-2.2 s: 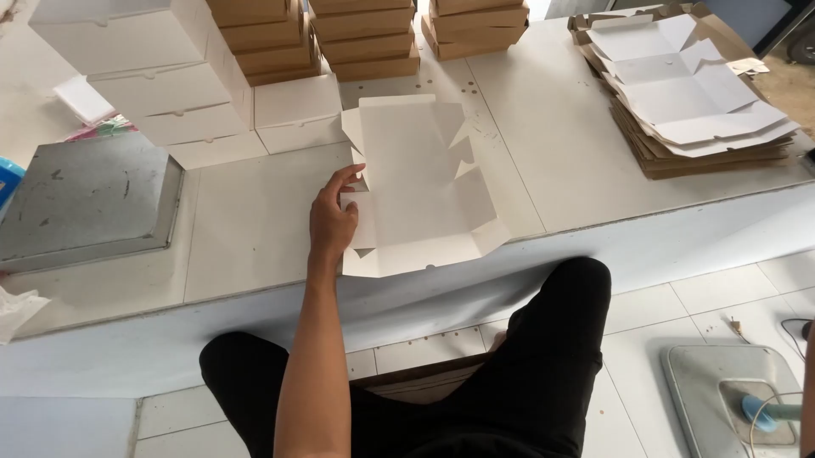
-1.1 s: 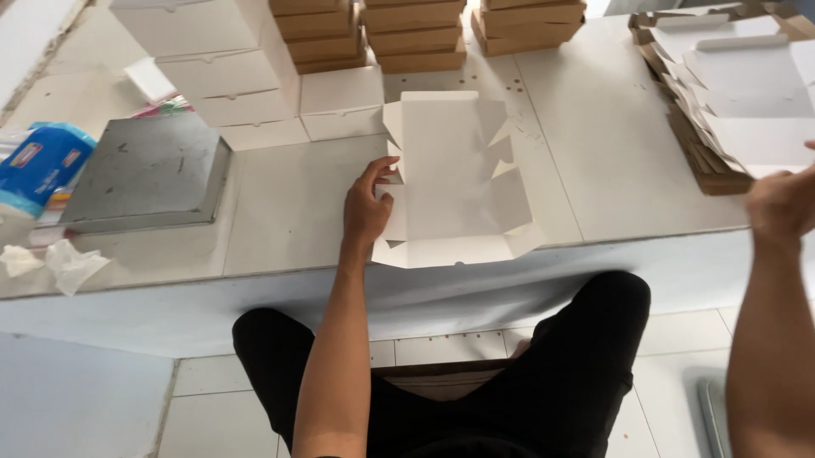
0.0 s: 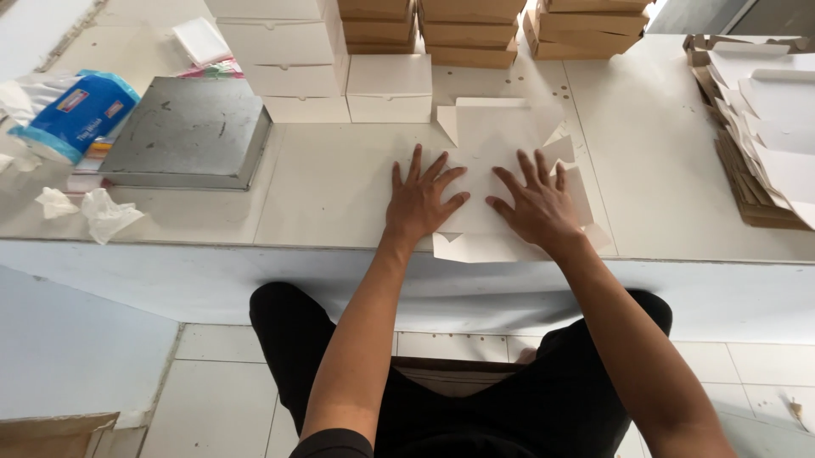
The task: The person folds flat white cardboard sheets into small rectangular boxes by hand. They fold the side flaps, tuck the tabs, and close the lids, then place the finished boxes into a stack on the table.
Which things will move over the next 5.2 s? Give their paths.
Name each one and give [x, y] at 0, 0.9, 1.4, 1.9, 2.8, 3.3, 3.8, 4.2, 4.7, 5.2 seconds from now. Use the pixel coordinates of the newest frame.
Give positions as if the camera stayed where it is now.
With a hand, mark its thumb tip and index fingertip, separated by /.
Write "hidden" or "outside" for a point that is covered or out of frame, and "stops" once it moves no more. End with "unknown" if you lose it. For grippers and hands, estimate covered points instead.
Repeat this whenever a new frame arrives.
white cardboard box blank with lid: [500, 182] [505, 191] [528, 215] [476, 224] [458, 203] stops
left hand: [467, 194]/[463, 171] [478, 210]/[463, 181] [494, 236]/[487, 215] [481, 231]/[464, 192] [471, 192]/[468, 166] [472, 190]/[469, 166] [478, 189]/[480, 165] [496, 170]/[492, 145] [504, 196]/[486, 205] [491, 188]/[488, 159]
right hand: [490, 199]/[496, 171] [504, 188]/[508, 167] [529, 215]/[518, 194] [490, 214]/[477, 190] [539, 156]/[557, 125] [524, 194]/[532, 194] [518, 189]/[518, 162] [520, 190]/[522, 163] [521, 190]/[522, 163] [508, 197]/[498, 172]

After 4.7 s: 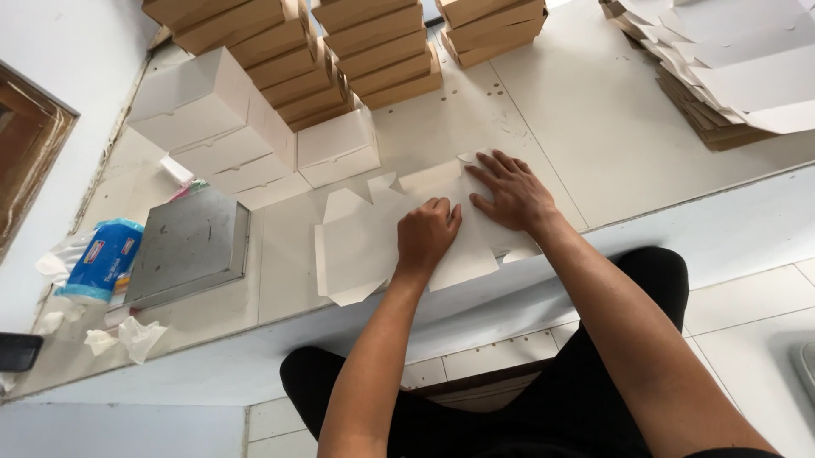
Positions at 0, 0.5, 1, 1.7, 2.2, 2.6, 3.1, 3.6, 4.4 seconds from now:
left hand: [456, 207]/[445, 221] [442, 204]/[434, 178] [410, 196]/[401, 204] [401, 206]/[389, 190] [355, 212]/[352, 198] [362, 242]/[358, 242] [352, 239]/[350, 224] [347, 228]/[329, 192] [315, 248]/[322, 271]
right hand: [473, 195]/[469, 169] [462, 206]/[447, 186] stops

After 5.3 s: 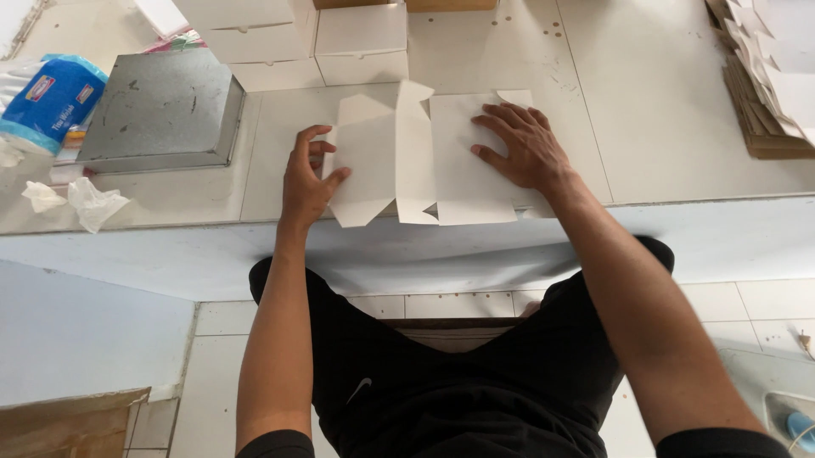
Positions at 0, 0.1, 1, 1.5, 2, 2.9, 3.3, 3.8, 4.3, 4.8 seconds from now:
white cardboard box blank with lid: [430, 158] [433, 165] [434, 147] [436, 145] stops
left hand: [348, 174]/[327, 133] [335, 170]/[319, 131] [340, 170]/[339, 138] [377, 218]/[367, 177] [366, 171]/[354, 141] [427, 223]/[427, 199] [434, 209]/[431, 173] [457, 205]/[439, 180] [453, 165]/[443, 152] [445, 162]/[446, 134]
right hand: [477, 150]/[475, 123] [477, 146]/[473, 121] [450, 145]/[465, 114] [450, 142]/[456, 115] [451, 144]/[457, 115] [453, 144]/[459, 116] [452, 144]/[458, 116] [453, 144]/[457, 116] [487, 116]/[484, 109] [452, 163]/[450, 139]

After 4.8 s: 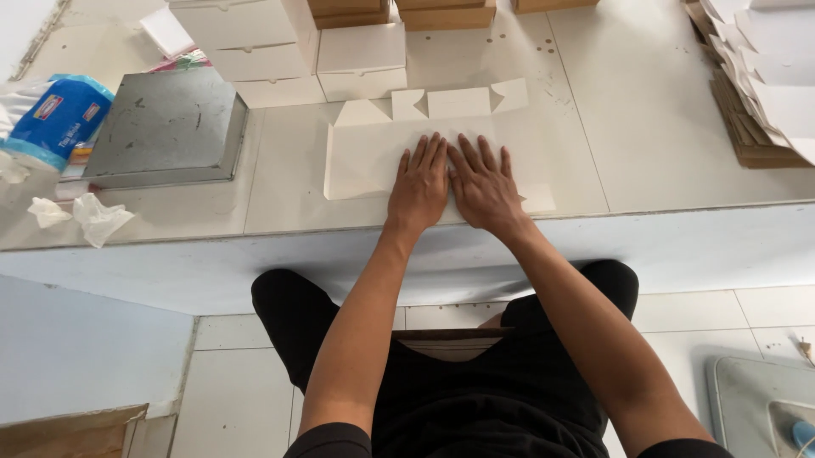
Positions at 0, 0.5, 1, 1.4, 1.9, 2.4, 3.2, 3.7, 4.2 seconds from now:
white cardboard box blank with lid: [436, 149] [425, 144] [425, 145] [429, 143] [433, 148] [457, 184] [505, 211] [490, 152] [482, 143]
left hand: [445, 170]/[445, 143] [446, 162]/[451, 144] [450, 157]/[450, 131] [448, 148]/[446, 130] [456, 185]/[451, 139] [473, 230]/[486, 175] [467, 226]/[473, 182] [502, 228]/[503, 183] [564, 173]/[589, 150]
right hand: [452, 171]/[449, 148] [522, 187]/[529, 197] [491, 176]/[500, 151] [499, 225]/[513, 189] [559, 154]/[519, 166] [518, 240]/[513, 239] [524, 232]/[530, 203] [517, 181]/[531, 159] [574, 200]/[576, 182]

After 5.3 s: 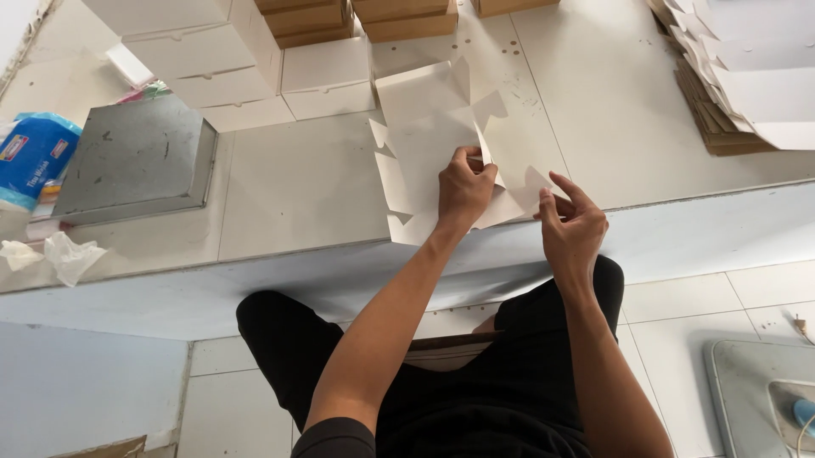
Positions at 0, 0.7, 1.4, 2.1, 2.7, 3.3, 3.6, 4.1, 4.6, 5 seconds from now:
white cardboard box blank with lid: [439, 159] [441, 146] [437, 142] [484, 139] [483, 130] [485, 138] [483, 132] [460, 131] stops
left hand: [489, 170]/[481, 155] [497, 167]/[498, 175] [493, 168]/[481, 176] [441, 187]/[444, 178] [454, 190]/[457, 183] [389, 183]/[417, 174] [410, 182]/[439, 181] [403, 183]/[418, 169] [433, 173]/[421, 166] [442, 173]/[427, 168]
right hand: [544, 190]/[546, 178] [509, 161]/[512, 162] [490, 153]/[491, 142] [514, 171]/[528, 154] [479, 174]/[470, 169] [522, 157]/[515, 147] [451, 204]/[445, 175] [489, 224]/[484, 224] [504, 215]/[499, 221] [504, 191]/[510, 187]

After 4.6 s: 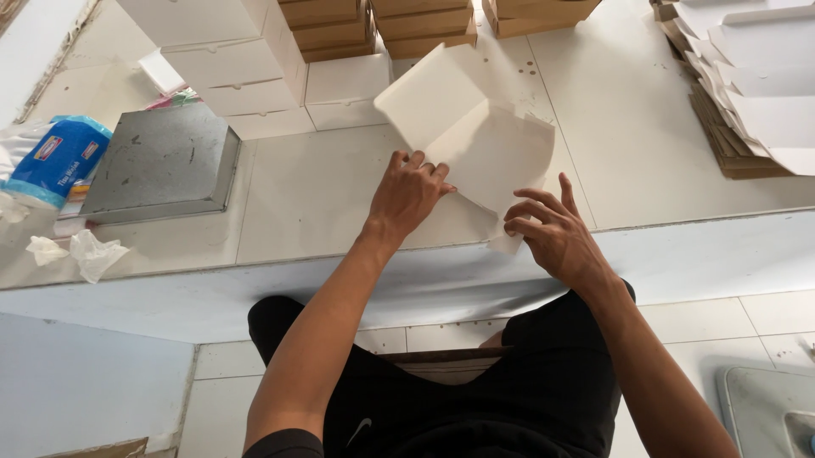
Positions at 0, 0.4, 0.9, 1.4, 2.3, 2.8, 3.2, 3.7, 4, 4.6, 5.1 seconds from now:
white cardboard box blank with lid: [474, 146] [472, 145] [462, 143] [457, 145] [454, 136] [458, 152] [461, 153] [463, 151] [464, 150] [438, 138] [430, 141]
left hand: [449, 188]/[437, 181] [457, 189]/[443, 183] [452, 202]/[454, 191] [433, 194]/[435, 193] [461, 199]/[469, 171] [434, 196]/[435, 187] [415, 182]/[417, 159] [388, 167]/[386, 141] [447, 223]/[455, 204] [436, 204]/[426, 193] [421, 189]/[414, 190]
right hand: [518, 232]/[512, 237] [518, 208]/[525, 205] [504, 202]/[489, 185] [494, 195]/[483, 178] [476, 201]/[466, 177] [522, 167]/[519, 153] [507, 179]/[509, 150] [507, 189]/[496, 171] [543, 141]/[566, 107] [477, 157]/[474, 123] [452, 168]/[453, 125]

